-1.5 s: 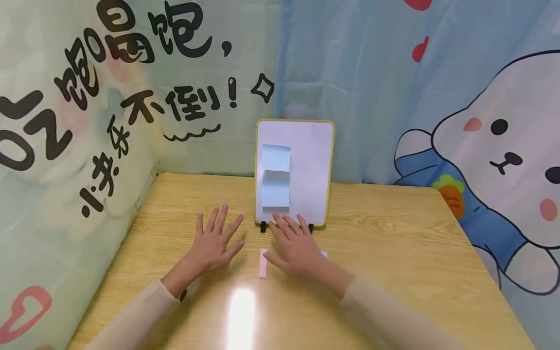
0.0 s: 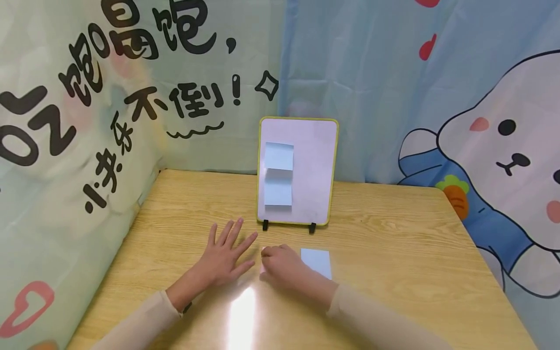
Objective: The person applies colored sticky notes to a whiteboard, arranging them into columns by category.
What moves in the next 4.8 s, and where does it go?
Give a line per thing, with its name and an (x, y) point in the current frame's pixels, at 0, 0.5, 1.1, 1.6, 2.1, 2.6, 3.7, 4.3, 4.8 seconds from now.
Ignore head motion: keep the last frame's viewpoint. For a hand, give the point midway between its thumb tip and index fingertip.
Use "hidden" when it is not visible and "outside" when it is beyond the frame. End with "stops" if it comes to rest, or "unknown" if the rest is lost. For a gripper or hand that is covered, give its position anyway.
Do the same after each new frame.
narrow pink sticky note: (264, 265) (264, 265) (264, 265) (263, 265) (264, 263) hidden (269, 245) (273, 235) (281, 230)
right hand: (283, 265) (283, 264) (283, 265) (283, 258) (285, 257) (283, 251) (288, 231) (293, 224) (301, 221)

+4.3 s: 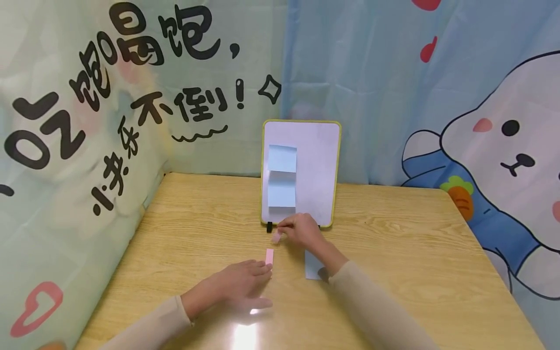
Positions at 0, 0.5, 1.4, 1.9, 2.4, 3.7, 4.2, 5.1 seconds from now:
narrow pink sticky note: (277, 236) (284, 232) (310, 197) (319, 161) (319, 152) (316, 162) hidden hidden
right hand: (296, 226) (304, 223) (328, 193) (340, 164) (339, 155) (332, 169) stops

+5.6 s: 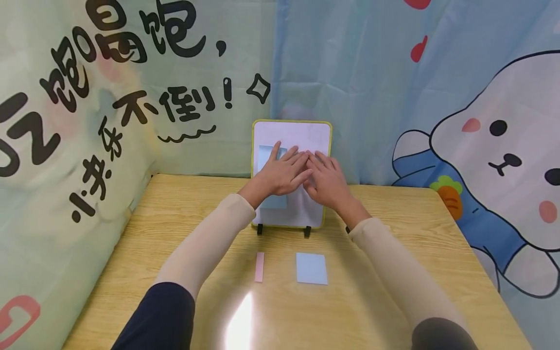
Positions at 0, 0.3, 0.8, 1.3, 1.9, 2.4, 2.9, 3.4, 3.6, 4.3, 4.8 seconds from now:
left hand: (327, 163) (327, 165) (328, 165) (327, 165) (326, 167) (322, 175) (291, 205) (265, 232) (264, 240) (264, 252) (270, 257)
right hand: (321, 169) (320, 177) (320, 182) (319, 175) (319, 192) (318, 199) (305, 222) (293, 245) (289, 250) (280, 265) (278, 265)

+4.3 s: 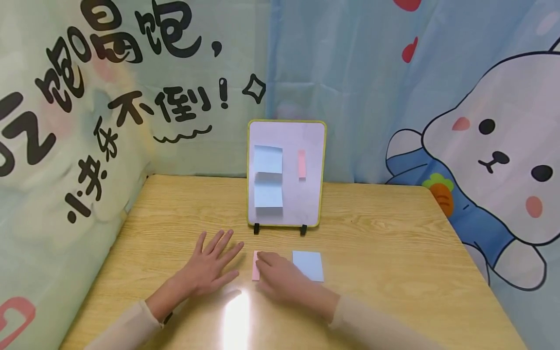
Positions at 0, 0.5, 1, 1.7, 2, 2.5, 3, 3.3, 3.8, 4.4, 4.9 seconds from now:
right hand: (277, 263) (275, 263) (274, 264) (277, 263) (275, 258) (275, 260) (278, 269) (278, 268) (277, 263) (276, 252) (276, 244)

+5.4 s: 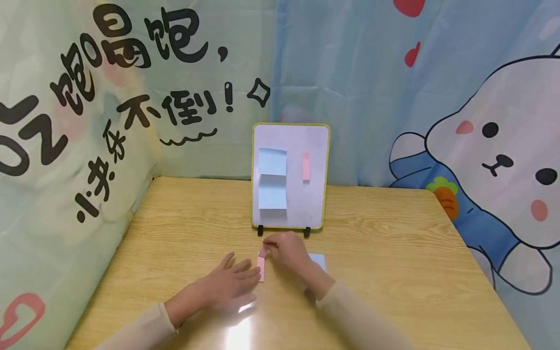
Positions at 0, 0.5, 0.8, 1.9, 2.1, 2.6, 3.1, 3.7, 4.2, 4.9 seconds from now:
narrow pink sticky note: (263, 251) (265, 245) (269, 241) (301, 206) (305, 198) (308, 187) (307, 186) (304, 198) stops
right hand: (284, 238) (287, 232) (288, 231) (320, 205) (323, 196) (327, 187) (326, 188) (322, 202) stops

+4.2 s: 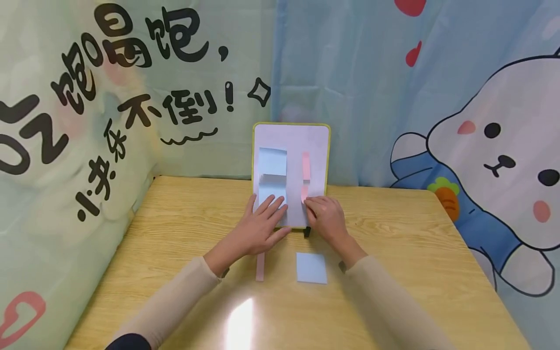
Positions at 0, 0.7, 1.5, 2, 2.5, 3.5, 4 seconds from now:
left hand: (306, 215) (325, 203) unknown
right hand: (322, 201) (323, 203) (321, 204) (320, 202) (320, 204) (320, 206) (322, 216)

